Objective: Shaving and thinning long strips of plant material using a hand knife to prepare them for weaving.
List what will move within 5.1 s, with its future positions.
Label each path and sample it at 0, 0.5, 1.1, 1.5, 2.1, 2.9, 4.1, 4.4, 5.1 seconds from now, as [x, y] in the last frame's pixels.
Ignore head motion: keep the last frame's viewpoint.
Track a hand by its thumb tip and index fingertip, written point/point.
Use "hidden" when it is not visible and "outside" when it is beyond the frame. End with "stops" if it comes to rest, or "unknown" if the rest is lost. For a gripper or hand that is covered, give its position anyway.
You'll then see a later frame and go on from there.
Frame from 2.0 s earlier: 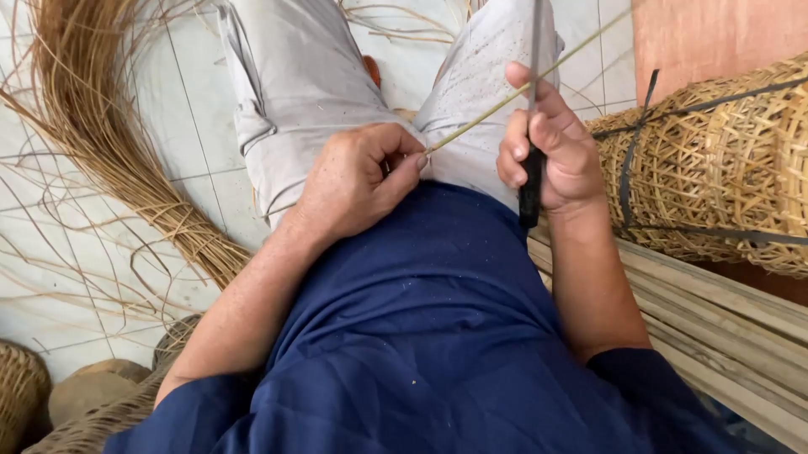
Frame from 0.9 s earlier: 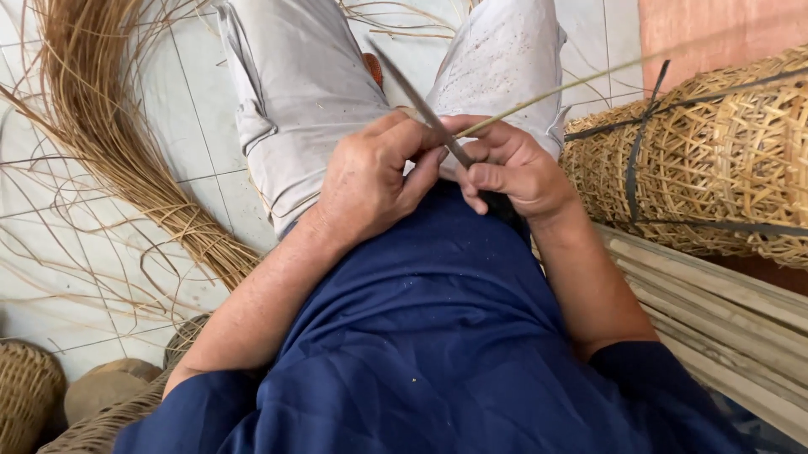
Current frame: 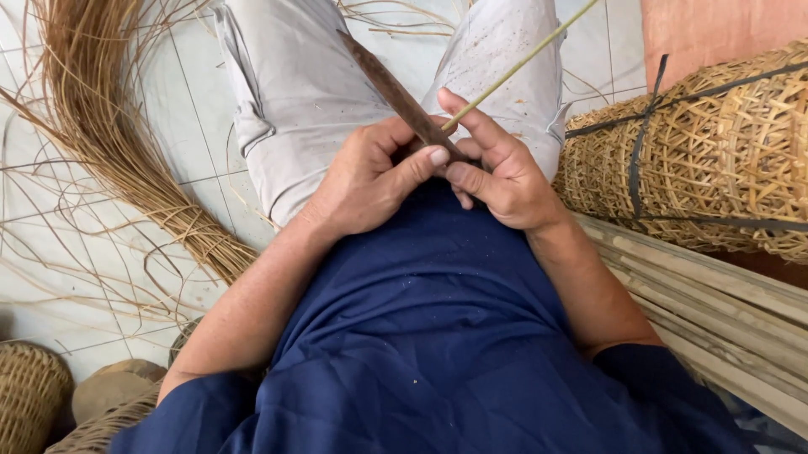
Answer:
black-handled knife: [431, 131] [422, 131] [414, 132] [413, 131] [410, 125] [396, 106] [507, 83] [549, 44] [447, 115]
long thin rattan strip: [511, 72] [512, 71] [503, 73] [508, 72] [513, 69] [485, 47] [513, 28] [507, 16] [429, 54]
left hand: [454, 147]/[455, 153] [446, 145]/[448, 144] [427, 156]/[443, 120] [427, 155]/[445, 132] [421, 150]/[433, 111] [411, 131]/[397, 147] [371, 138]/[376, 138] [365, 133]/[368, 137] [374, 114]/[371, 108]
right hand: [449, 170]/[444, 98] [444, 169]/[445, 91] [432, 168]/[436, 89] [431, 168]/[433, 90] [428, 162]/[427, 86] [416, 149]/[417, 75] [501, 85]/[483, 13] [547, 35]/outside [450, 132]/[415, 51]

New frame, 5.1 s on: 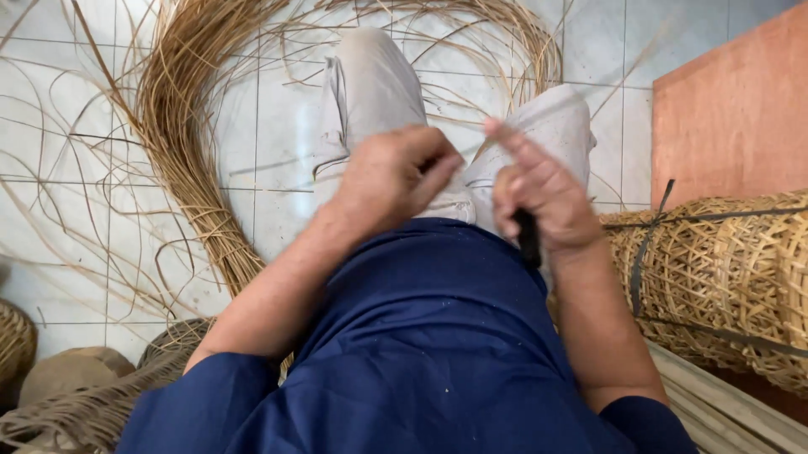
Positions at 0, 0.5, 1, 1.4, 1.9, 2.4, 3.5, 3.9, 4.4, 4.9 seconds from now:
black-handled knife: [510, 177] [594, 115] [558, 155] [563, 153] [452, 160] [566, 146] [461, 161] [452, 164] [447, 165] [447, 169]
long thin rattan strip: [511, 129] [560, 106] [575, 124] [555, 121] [591, 158] [561, 123] [544, 115] [539, 129] [514, 145] [544, 155]
left hand: [456, 161]/[454, 156] [389, 166]/[381, 176] [414, 181]/[406, 188] [429, 176]/[428, 179] [455, 173]/[463, 180] [439, 188]/[446, 181] [481, 186]/[490, 185] [473, 195]/[482, 186] [459, 195]/[457, 196] [467, 198]/[480, 172]
right hand: [512, 189]/[495, 125] [598, 129]/[573, 79] [552, 166]/[539, 107] [559, 151]/[551, 103] [469, 208]/[458, 147] [565, 151]/[547, 113] [472, 197]/[469, 139] [467, 202]/[476, 142] stops

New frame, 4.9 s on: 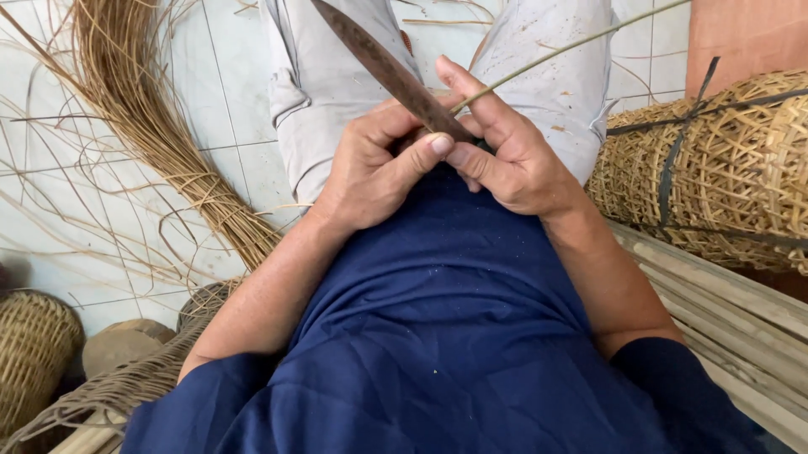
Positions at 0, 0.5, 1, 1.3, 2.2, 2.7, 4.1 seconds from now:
black-handled knife: [418, 101] [506, 69] [554, 73] [527, 78] [559, 65] [470, 80] [425, 106]
long thin rattan strip: [543, 59] [549, 35] [562, 17] [538, 25] [509, 43] [552, 53] [569, 30]
left hand: [444, 139]/[459, 99] [420, 116]/[421, 110] [408, 121]/[408, 131] [424, 121]/[419, 133] [385, 132]/[381, 147] [413, 114]/[414, 122] [458, 122]/[468, 132]
right hand: [444, 148]/[444, 60] [499, 89]/[485, 52] [554, 71]/[522, 9] [514, 100]/[496, 26] [567, 63]/outside [478, 120]/[455, 63] [449, 147]/[432, 71]

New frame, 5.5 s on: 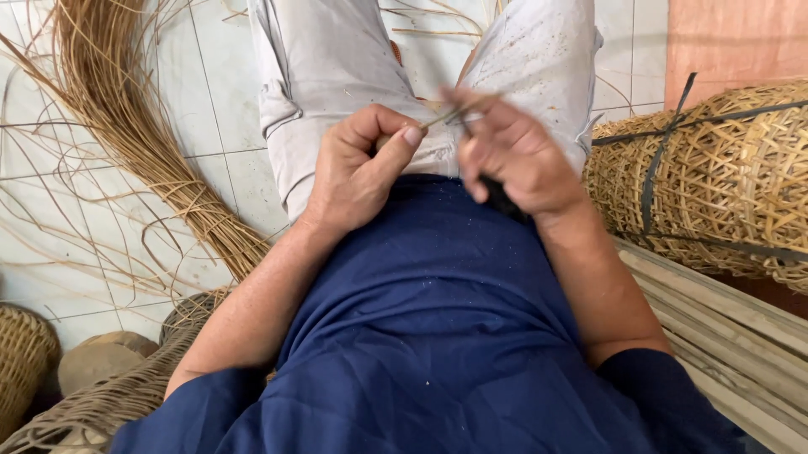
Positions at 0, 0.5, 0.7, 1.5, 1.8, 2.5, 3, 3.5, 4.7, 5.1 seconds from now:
black-handled knife: [457, 116] [459, 118] [564, 64] [511, 98] [481, 116] [459, 131] [558, 77] [496, 122] [442, 113] [430, 105]
long thin rattan strip: [505, 92] [539, 82] [544, 50] [524, 54] [523, 64] [535, 65] [531, 62] [539, 64] [564, 72] [510, 57]
left hand: [414, 129]/[412, 145] [428, 143]/[435, 137] [408, 139]/[418, 148] [426, 148]/[418, 162] [429, 149]/[420, 161] [426, 147]/[427, 154] [419, 159]/[414, 167] [433, 145]/[426, 157] [460, 146]/[470, 116] [457, 140]/[468, 134]
right hand: [466, 151]/[441, 95] [468, 150]/[458, 104] [561, 86]/[549, 22] [503, 117]/[481, 68] [481, 152]/[459, 99] [468, 158]/[457, 132] [560, 89]/[538, 34] [491, 150]/[464, 88] [464, 158]/[450, 102] [455, 153]/[454, 77]

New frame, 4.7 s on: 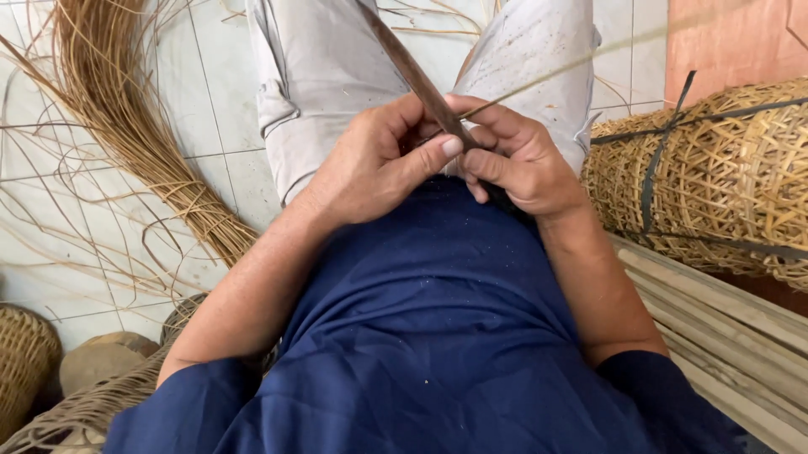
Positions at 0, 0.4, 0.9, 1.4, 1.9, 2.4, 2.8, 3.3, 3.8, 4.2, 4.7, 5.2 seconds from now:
black-handled knife: [439, 111] [428, 103] [426, 103] [423, 107] [422, 105] [440, 112] [477, 126] [476, 137] [460, 135] [454, 149] [470, 145] [575, 78]
long thin rattan strip: [562, 69] [507, 55] [507, 61] [509, 67] [504, 65] [549, 93] [536, 66] [533, 64] [529, 54] [565, 76] [520, 89] [540, 57]
left hand: [457, 144]/[467, 113] [454, 138]/[466, 132] [444, 136]/[442, 151] [447, 143]/[454, 141] [443, 139]/[454, 141] [450, 131]/[451, 132] [447, 136]/[455, 149] [441, 139]/[451, 150] [450, 128]/[452, 145] [459, 144]/[453, 168] [447, 138]/[440, 141] [433, 138]/[428, 152]
right hand: [462, 157]/[448, 100] [453, 151]/[451, 75] [445, 150]/[451, 78] [446, 156]/[448, 78] [441, 153]/[446, 78] [468, 163]/[448, 106] [494, 154]/[476, 94] [493, 167]/[473, 93] [488, 173]/[462, 100] [490, 191]/[458, 125] [486, 172]/[454, 112] [580, 93]/[561, 25]

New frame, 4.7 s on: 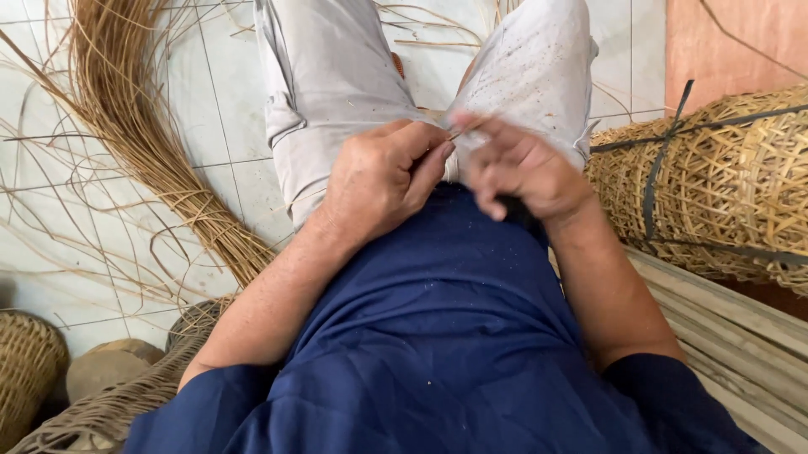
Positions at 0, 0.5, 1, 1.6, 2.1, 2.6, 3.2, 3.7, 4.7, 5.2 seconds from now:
black-handled knife: [470, 154] [571, 90] [507, 134] [510, 136] [531, 116] [441, 146] [497, 129] [518, 123] [526, 106] [490, 144]
long thin rattan strip: [518, 101] [535, 70] [532, 75] [523, 74] [529, 75] [533, 85] [542, 80] [536, 89] [521, 89] [515, 90]
left hand: [447, 147]/[440, 151] [434, 148]/[429, 161] [439, 150]/[428, 168] [444, 152]/[433, 159] [440, 156]/[432, 171] [438, 151]/[435, 171] [441, 158]/[432, 176] [436, 164]/[425, 182] [436, 160]/[429, 167] [444, 153]/[429, 158]
right hand: [486, 180]/[454, 122] [575, 104]/[556, 39] [503, 156]/[486, 90] [508, 161]/[485, 91] [526, 126]/[507, 72] [462, 190]/[441, 125] [496, 145]/[464, 99] [514, 148]/[487, 100] [525, 130]/[500, 79] [476, 169]/[453, 117]

